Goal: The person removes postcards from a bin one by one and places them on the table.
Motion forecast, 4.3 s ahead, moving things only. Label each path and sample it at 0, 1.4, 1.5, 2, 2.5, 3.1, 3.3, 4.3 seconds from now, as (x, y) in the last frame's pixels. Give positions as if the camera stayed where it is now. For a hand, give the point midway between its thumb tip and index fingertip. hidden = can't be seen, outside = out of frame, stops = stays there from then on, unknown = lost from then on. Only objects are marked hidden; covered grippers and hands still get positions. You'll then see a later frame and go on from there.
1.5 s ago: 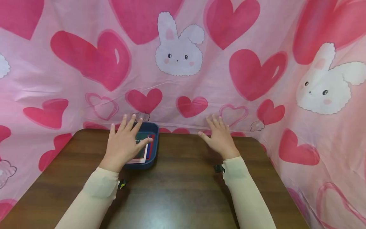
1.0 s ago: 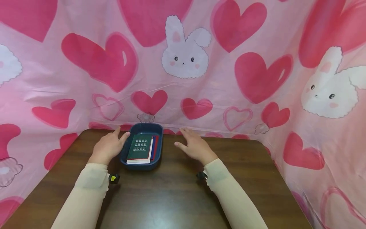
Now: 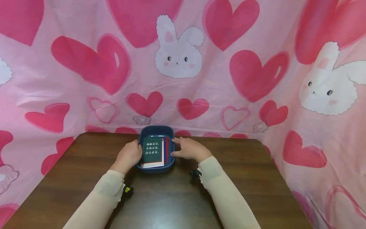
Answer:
blue plastic bin: (156, 149) (171, 150) stops
dark green postcard: (152, 149) (152, 149) (152, 149) (159, 152) (162, 152) (161, 152) (162, 151) (201, 139)
left hand: (138, 146) (152, 143) stops
right hand: (170, 149) (184, 147) (181, 144) (168, 145) (167, 150) (171, 149) (172, 146) (209, 133)

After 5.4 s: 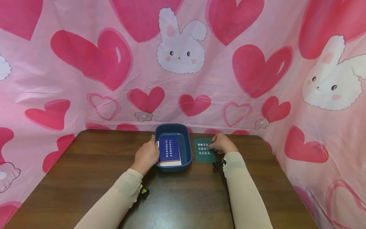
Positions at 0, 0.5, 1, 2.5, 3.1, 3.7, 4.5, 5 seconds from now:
dark blue postcard: (169, 149) (169, 149) (169, 149) (171, 147) (170, 142) (186, 133) (207, 146) (206, 149)
right hand: (211, 146) (203, 137) (177, 135) (173, 140) (175, 136) (190, 126) (213, 137) (212, 144)

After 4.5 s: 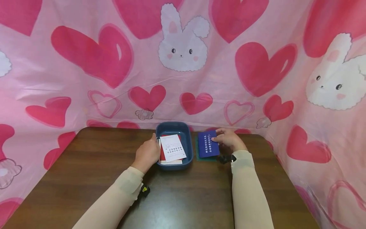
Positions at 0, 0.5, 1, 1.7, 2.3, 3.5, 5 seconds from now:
dark blue postcard: (208, 144) (207, 148) (207, 149) (202, 153) stops
white postcard with dark text: (173, 148) (173, 148) (173, 148) (173, 148) (171, 150) (168, 146) (209, 141)
right hand: (214, 136) (213, 143) (213, 143) (190, 135) (171, 140) (173, 139) (214, 133)

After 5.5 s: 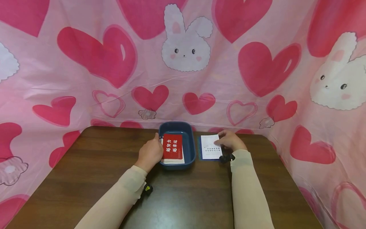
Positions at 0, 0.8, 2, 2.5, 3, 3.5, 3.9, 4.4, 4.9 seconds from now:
white postcard with dark text: (212, 147) (211, 147) (200, 148) stops
red postcard with large white characters: (173, 147) (173, 147) (173, 147) (173, 147) (164, 146) (166, 148) (170, 139) (196, 133) (214, 141)
right hand: (217, 141) (217, 142) (190, 131) (173, 133) (172, 136) (176, 139) (178, 127) (204, 128) (220, 135)

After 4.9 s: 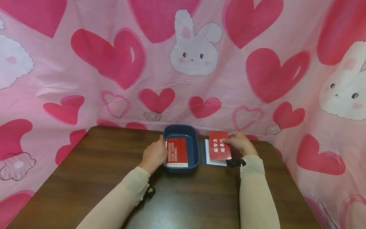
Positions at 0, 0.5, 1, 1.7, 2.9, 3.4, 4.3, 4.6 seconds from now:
red postcard with large white characters: (220, 146) (218, 150) (217, 153) (217, 153) hidden (217, 154) stops
right hand: (225, 139) (223, 144) (223, 148) (224, 148) (181, 136) (179, 142) (180, 146) (179, 137)

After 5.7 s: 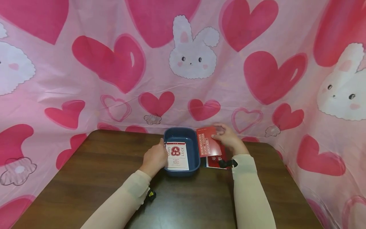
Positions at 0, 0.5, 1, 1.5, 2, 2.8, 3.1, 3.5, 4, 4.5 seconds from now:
red postcard with small white text: (209, 142) (221, 147) (219, 153) stops
right hand: (213, 131) (226, 137) (224, 146) (223, 149) (223, 150) (210, 136) (197, 136) (182, 137) (179, 146) (179, 148)

